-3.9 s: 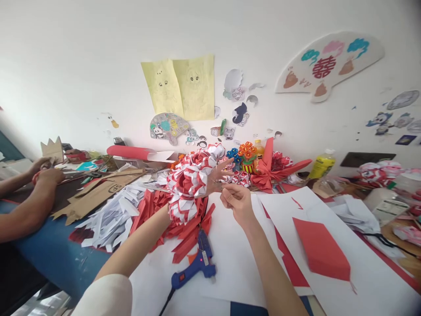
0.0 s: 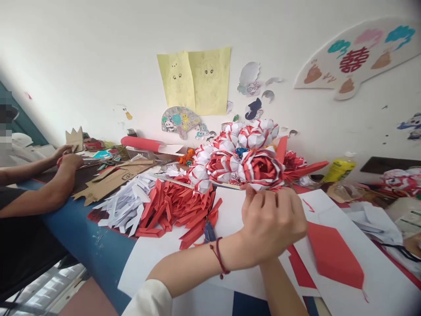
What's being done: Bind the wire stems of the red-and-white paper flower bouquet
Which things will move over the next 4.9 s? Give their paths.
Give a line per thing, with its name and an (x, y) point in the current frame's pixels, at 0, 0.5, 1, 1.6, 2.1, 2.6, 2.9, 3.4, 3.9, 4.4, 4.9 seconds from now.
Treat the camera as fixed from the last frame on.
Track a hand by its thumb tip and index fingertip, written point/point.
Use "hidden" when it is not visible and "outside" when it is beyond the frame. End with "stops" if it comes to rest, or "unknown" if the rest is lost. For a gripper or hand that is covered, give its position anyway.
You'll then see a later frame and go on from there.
red-and-white paper flower bouquet: (240, 158) (265, 158) (295, 154) (274, 146) (248, 145) (243, 147) (250, 135) (243, 139) (231, 141) (223, 143) (219, 151)
left hand: (286, 201)/(287, 191) (288, 208)/(288, 204) (251, 180)/(261, 181) (228, 174)/(232, 181) (235, 193)/(236, 202) (249, 198)/(252, 203) (233, 186)/(236, 190) (229, 183)/(229, 194) (230, 189)/(232, 196) (232, 187)/(234, 190) (238, 190)/(239, 200)

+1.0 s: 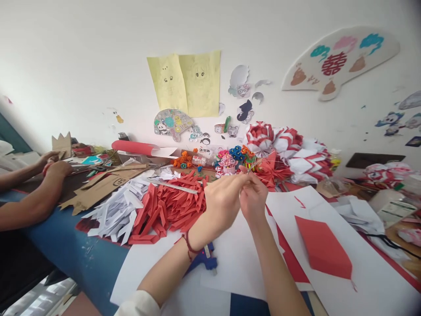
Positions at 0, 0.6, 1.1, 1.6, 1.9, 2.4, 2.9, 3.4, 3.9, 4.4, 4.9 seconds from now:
red-and-white paper flower bouquet: (283, 154) (263, 146) (239, 147) (234, 148) (240, 136) (233, 141) (222, 143) (215, 145) (211, 153) (217, 153) (218, 149)
left hand: (241, 181)/(252, 181) (220, 175)/(224, 182) (228, 194)/(229, 203) (241, 198)/(244, 204) (225, 187)/(229, 191) (221, 185)/(222, 196) (222, 191)/(224, 198) (224, 188)/(226, 192) (231, 191)/(232, 201) (236, 181)/(237, 187) (233, 179)/(233, 188)
right hand: (245, 174)/(239, 171) (243, 178)/(237, 178) (237, 182)/(234, 188) (237, 183)/(233, 181) (239, 177)/(237, 175) (243, 178)/(245, 185) (239, 182)/(240, 185) (235, 184)/(237, 187) (234, 186)/(235, 184) (235, 188)/(236, 187) (238, 183)/(232, 189)

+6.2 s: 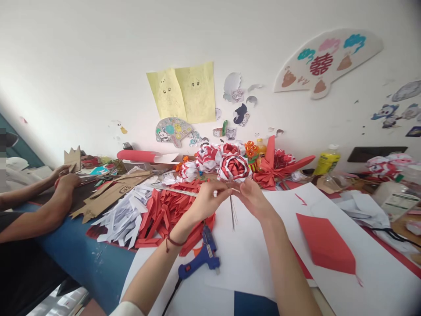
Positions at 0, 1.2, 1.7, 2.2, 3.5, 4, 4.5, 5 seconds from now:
red-and-white paper flower bouquet: (220, 164) (241, 168) (243, 169) (250, 169) (237, 169) (239, 169) (241, 170) (244, 168)
left hand: (231, 189)/(228, 200) (240, 204)/(241, 208) (230, 197)/(230, 204) (227, 196)/(227, 202) (234, 206)/(226, 215) (233, 207)/(230, 216) (226, 205)/(221, 215) (232, 200)/(233, 200)
right hand: (241, 184)/(232, 178) (232, 190)/(236, 192) (229, 186)/(235, 188) (230, 182)/(236, 187) (225, 190)/(230, 189) (226, 190)/(232, 191) (224, 190)/(230, 192) (230, 186)/(234, 188)

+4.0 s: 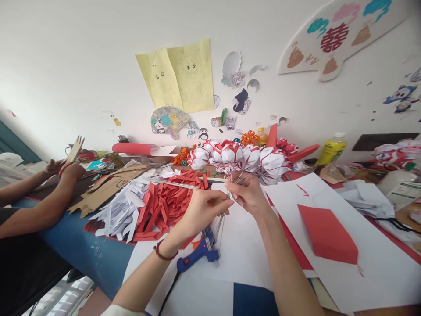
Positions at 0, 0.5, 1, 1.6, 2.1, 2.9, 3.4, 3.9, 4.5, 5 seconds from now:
red-and-white paper flower bouquet: (239, 160) (241, 161) (245, 158) (251, 154) (249, 123) (239, 115) (243, 112) (239, 113) (242, 111) (244, 111)
left hand: (232, 201)/(229, 211) (225, 199)/(220, 210) (232, 194)/(232, 193) (241, 192)/(238, 190) (224, 150)/(223, 159) (221, 153)/(224, 156) (232, 152)/(222, 159) (222, 150)/(215, 158) (222, 149)/(216, 156) (220, 149)/(220, 155)
right hand: (225, 183)/(231, 184) (223, 184)/(229, 185) (229, 179)/(234, 180) (238, 175)/(240, 177) (223, 139)/(231, 141) (224, 140)/(229, 144) (223, 137)/(228, 137) (215, 136)/(223, 137) stops

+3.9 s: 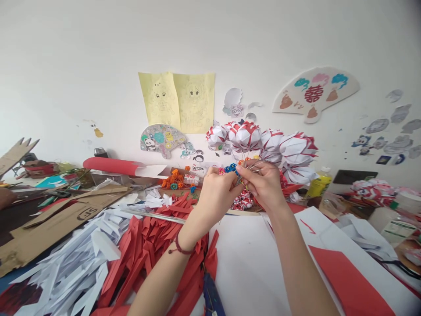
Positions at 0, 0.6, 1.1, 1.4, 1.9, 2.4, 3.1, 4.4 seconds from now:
red-and-white paper flower bouquet: (264, 145) (268, 144) (268, 143) (269, 143) (270, 145) (265, 150) (265, 147) (273, 142)
left hand: (239, 182)/(231, 192) (239, 182)/(234, 191) (234, 180)/(235, 188) (232, 178)/(233, 183) (250, 191)/(244, 192) (239, 179)/(233, 186) (241, 180)/(240, 195) (235, 177)/(235, 186)

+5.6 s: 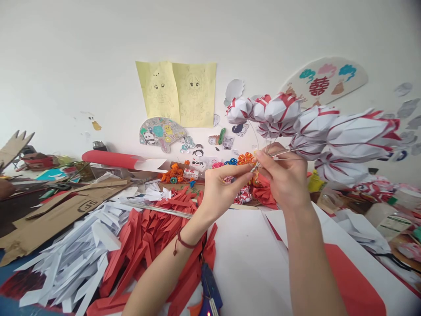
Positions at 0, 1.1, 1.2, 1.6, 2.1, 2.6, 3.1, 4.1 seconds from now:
red-and-white paper flower bouquet: (303, 128) (296, 129) (292, 130) (288, 133) (284, 138) (302, 128) (308, 126) (307, 123)
left hand: (255, 176)/(256, 167) (253, 175)/(247, 181) (256, 181)/(248, 182) (257, 181)/(245, 185) (237, 174)/(238, 182) (261, 179)/(261, 186) (259, 182)/(257, 171) (253, 172)/(255, 174)
right hand: (258, 154)/(261, 164) (250, 162)/(252, 166) (249, 164)/(250, 168) (247, 165)/(246, 169) (240, 164)/(245, 169) (256, 161)/(256, 168) (261, 159)/(260, 164) (259, 159)/(257, 163)

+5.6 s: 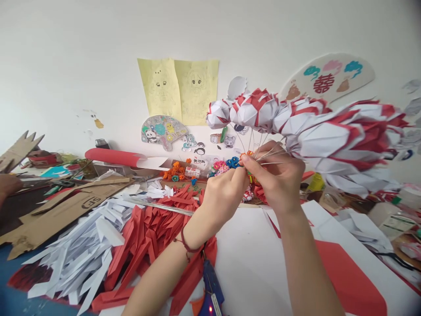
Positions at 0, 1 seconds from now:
red-and-white paper flower bouquet: (299, 130) (313, 121)
left hand: (244, 172)/(241, 186) (259, 176)/(254, 177)
right hand: (246, 159)/(248, 165) (258, 157)/(263, 168)

